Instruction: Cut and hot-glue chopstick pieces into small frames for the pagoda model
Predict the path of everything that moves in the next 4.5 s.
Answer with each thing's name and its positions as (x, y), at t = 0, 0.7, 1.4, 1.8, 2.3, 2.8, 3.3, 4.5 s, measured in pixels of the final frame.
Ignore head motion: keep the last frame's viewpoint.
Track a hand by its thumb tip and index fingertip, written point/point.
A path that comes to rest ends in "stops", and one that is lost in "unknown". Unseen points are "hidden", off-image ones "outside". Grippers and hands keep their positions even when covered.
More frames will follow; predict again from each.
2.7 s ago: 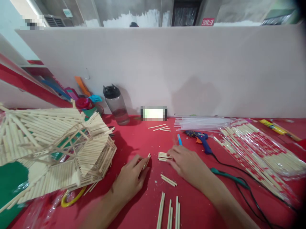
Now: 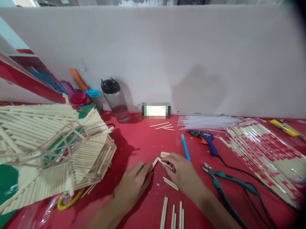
medium-length double chopstick piece: (153, 167) (152, 165) (149, 170) (150, 172) (153, 173) (155, 176) (154, 182) (151, 179)
short double chopstick piece: (164, 163) (164, 162) (166, 162) (166, 167) (167, 163) (168, 163) (169, 168) (174, 172)
left hand: (150, 173)/(153, 169) (147, 175)/(153, 167) (150, 173)/(152, 170) (152, 176)/(151, 173) (155, 177)/(154, 171) (159, 180)/(159, 165) (159, 180)/(160, 168) (156, 173)/(153, 164)
right hand: (165, 164)/(160, 162) (166, 163)/(161, 161) (164, 165)/(167, 161) (163, 169)/(170, 165) (165, 166)/(174, 162) (167, 166)/(172, 160) (166, 170)/(173, 163) (179, 164)/(177, 164)

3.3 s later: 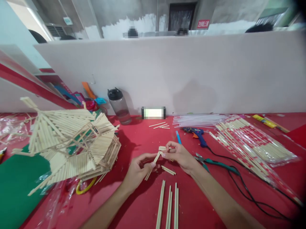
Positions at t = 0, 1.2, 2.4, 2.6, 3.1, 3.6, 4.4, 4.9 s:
short double chopstick piece: (164, 154) (169, 160) stops
blue hot glue gun: (197, 134) (197, 134) (203, 125) (207, 126) (180, 155) stops
left hand: (156, 163)/(157, 156) (154, 158)/(152, 154) (155, 158)/(153, 150) (155, 157)/(154, 153) (155, 158)/(154, 158) stops
right hand: (161, 155)/(168, 152) (173, 153)/(171, 153) (202, 132)/(202, 134) (203, 138)/(203, 135) (178, 158)/(175, 159) stops

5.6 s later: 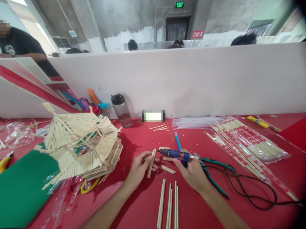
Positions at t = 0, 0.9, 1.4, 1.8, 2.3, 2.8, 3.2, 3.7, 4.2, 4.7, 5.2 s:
blue hot glue gun: (178, 155) (178, 156) (178, 155) (178, 156) (179, 153) (179, 153) (179, 153) (179, 152) (180, 152) (194, 136) (197, 136)
left hand: (154, 156)/(155, 157) (155, 157)/(155, 158) (156, 157)/(154, 158) (156, 158)/(154, 159) (156, 158)/(155, 158) (156, 158)/(155, 158) (156, 158)/(155, 157) (156, 158)/(155, 158) (154, 157)/(153, 157) (150, 154)/(149, 155) (151, 157)/(151, 160)
right hand: (174, 157)/(176, 159) (175, 158)/(178, 160) (174, 158)/(177, 160) (175, 158)/(175, 160) (177, 156)/(174, 159) (177, 156)/(174, 159) (177, 156)/(174, 159) (177, 155)/(177, 161) (178, 154)/(181, 166) (192, 147)/(195, 147) (199, 142)/(204, 140)

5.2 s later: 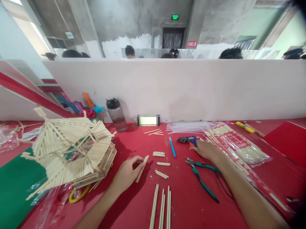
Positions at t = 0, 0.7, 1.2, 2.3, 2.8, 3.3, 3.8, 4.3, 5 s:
medium-length double chopstick piece: (142, 169) (142, 167) (143, 167) (143, 171) (143, 170) (143, 169) (143, 175) stops
short double chopstick piece: (164, 164) (162, 163) (153, 161) stops
left hand: (145, 163)/(145, 165) (143, 165)/(142, 169) (144, 166)/(143, 170) (144, 166)/(144, 171) (144, 166)/(143, 170) (143, 166)/(143, 170) (139, 170)/(145, 167) (146, 175)/(145, 171) (144, 174)/(144, 171)
right hand: (192, 146)/(197, 144) (163, 163)/(162, 165) (155, 162)/(154, 163) (153, 164)/(152, 166) (155, 163)/(152, 165) (155, 164)/(152, 164) (157, 162)/(153, 161) stops

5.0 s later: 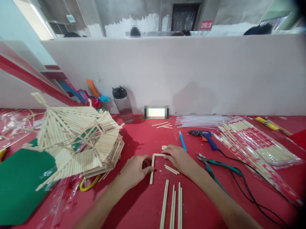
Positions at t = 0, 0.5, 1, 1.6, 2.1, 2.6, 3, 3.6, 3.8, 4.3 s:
bunch of long chopsticks: (173, 206) (173, 206) (173, 206) (173, 206) (173, 206) (173, 206) (173, 206) (172, 214) (173, 216) (173, 218)
left hand: (154, 168)/(153, 164) (152, 163)/(152, 161) (148, 154)/(148, 158) stops
right hand: (166, 155)/(161, 154) (169, 155)/(164, 154) (168, 128)/(164, 121) (167, 122)/(160, 110) (168, 122)/(160, 110) (168, 122)/(161, 110) (167, 123)/(161, 112) (167, 199)/(169, 200) (169, 209)/(167, 201) (170, 209)/(171, 206)

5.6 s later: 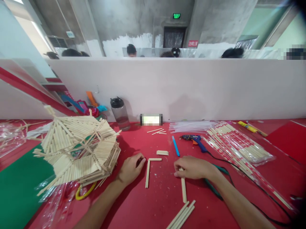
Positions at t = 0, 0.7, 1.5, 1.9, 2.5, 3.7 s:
medium-length double chopstick piece: (183, 185) (168, 177) (165, 174) (164, 173) stops
left hand: (144, 159)/(144, 164) (145, 159)/(144, 163) (156, 156)/(161, 157) (152, 158)/(162, 159) stops
right hand: (176, 174)/(179, 174) (166, 169)/(166, 162) (162, 167)/(168, 173) (165, 170)/(168, 176) (163, 168)/(166, 175) (162, 169)/(168, 176)

